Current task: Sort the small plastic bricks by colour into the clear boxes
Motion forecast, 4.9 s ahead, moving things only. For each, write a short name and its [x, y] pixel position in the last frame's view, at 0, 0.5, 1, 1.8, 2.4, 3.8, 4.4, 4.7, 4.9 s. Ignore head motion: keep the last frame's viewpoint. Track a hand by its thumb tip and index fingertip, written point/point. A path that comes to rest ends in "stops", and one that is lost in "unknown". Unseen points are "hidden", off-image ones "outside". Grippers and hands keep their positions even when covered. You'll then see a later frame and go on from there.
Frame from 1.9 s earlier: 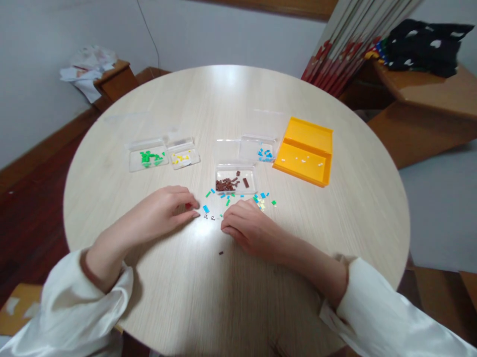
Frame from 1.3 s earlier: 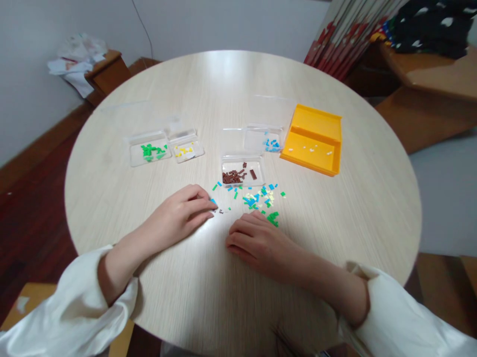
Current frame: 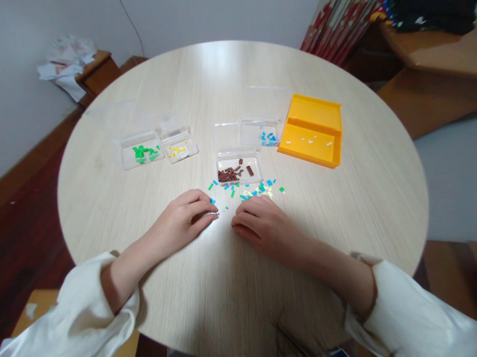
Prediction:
small brown brick: [233, 228] [231, 227] [232, 228] [226, 225] [224, 224] [219, 224] stops
cluster of tiny brown bricks: [217, 213] [217, 229] stops
left hand: [215, 213]/[218, 215] [217, 229]/[220, 228] [215, 230]/[219, 226] [218, 229]/[220, 232] [218, 229]/[219, 232] [215, 230]/[210, 236] [215, 229]/[207, 239] stops
right hand: [234, 223]/[235, 230] [235, 224]/[233, 231] [234, 228]/[233, 231] [229, 220]/[227, 226] [226, 220]/[228, 224] [221, 219]/[224, 223] [220, 220]/[223, 224] stops

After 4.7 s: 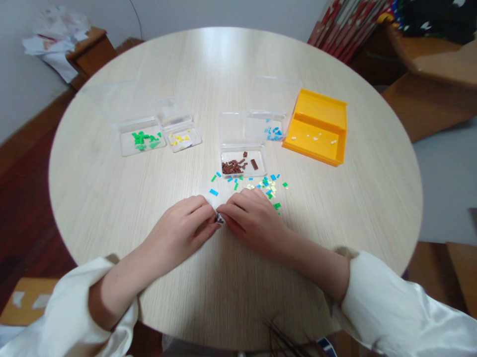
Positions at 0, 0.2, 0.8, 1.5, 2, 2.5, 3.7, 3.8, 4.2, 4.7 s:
left hand: [216, 221]/[209, 230] [216, 221]/[206, 231] [213, 223]/[202, 230] [213, 221]/[203, 229] [212, 220]/[203, 229] [214, 222]/[221, 216] [213, 221]/[216, 224] stops
right hand: [223, 213]/[222, 217] [223, 213]/[222, 217] [224, 213]/[222, 217] [227, 218]/[223, 221] [228, 219]/[221, 222] [225, 223]/[226, 221] stops

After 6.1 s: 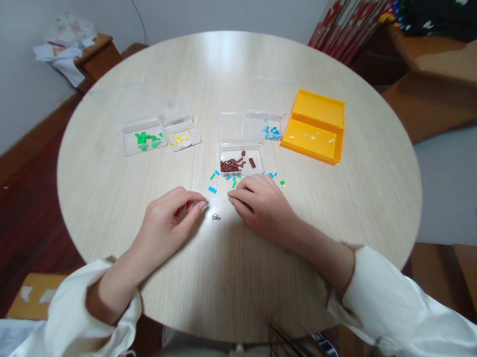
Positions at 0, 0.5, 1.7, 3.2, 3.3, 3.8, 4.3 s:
tiny green brick: [229, 199] [228, 204] [220, 214] stops
right hand: [232, 196]/[232, 203] [232, 201]/[228, 207] [225, 210]/[223, 216] [224, 212]/[223, 217] [224, 212]/[223, 217] [224, 212]/[223, 218] [218, 220]/[215, 215]

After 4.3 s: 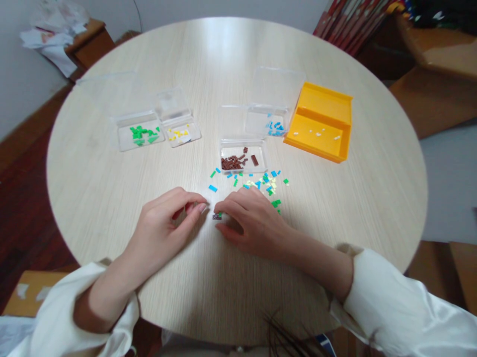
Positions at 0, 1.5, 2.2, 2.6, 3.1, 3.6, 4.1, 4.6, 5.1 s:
thin green brick: hidden hidden [243, 205] [239, 206] [236, 210] [227, 217] [225, 217] stops
left hand: [202, 206]/[206, 211] [203, 205]/[207, 210] [209, 209]/[213, 209] [217, 220]/[221, 212] stops
right hand: [218, 221]/[215, 215] [234, 202]/[233, 201] [244, 203]/[244, 211] [241, 204]/[239, 211] [240, 208]/[238, 212] [229, 214]/[230, 218] [227, 217]/[229, 219] stops

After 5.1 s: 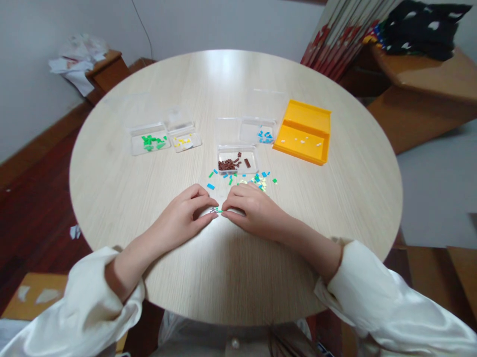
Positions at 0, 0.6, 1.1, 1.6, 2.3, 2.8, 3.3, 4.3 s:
small yellow brick: hidden hidden hidden hidden [253, 188] [245, 193] [236, 200] [223, 204]
left hand: [217, 212]/[219, 209] [217, 212]/[219, 209] [216, 211]/[219, 210] [216, 212]/[218, 207] [198, 216]/[202, 219] [199, 216]/[207, 214] [202, 218]/[211, 215] [205, 220]/[214, 207]
right hand: [222, 211]/[223, 213] [221, 211]/[223, 214] [221, 211]/[223, 214] [230, 201]/[232, 203] [260, 190]/[256, 195] [248, 194]/[247, 200] [238, 198]/[239, 202] [225, 202]/[226, 207]

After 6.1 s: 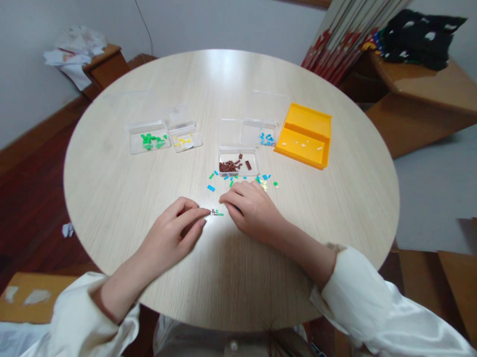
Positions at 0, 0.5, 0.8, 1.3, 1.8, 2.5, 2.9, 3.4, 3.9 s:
left hand: [203, 220]/[211, 215] [205, 219]/[210, 214] [210, 218]/[210, 215] [210, 216]/[208, 216] [210, 215]/[208, 216] [210, 215]/[208, 216] [210, 215]/[208, 216] [211, 216]/[209, 213] [215, 216]/[215, 209]
right hand: [225, 201]/[221, 204] [221, 204]/[224, 204] [222, 203]/[219, 206] [219, 204]/[220, 207] [219, 205]/[218, 209] [219, 205]/[215, 208] [219, 205]/[215, 209] [223, 202]/[216, 204] [245, 188]/[239, 189]

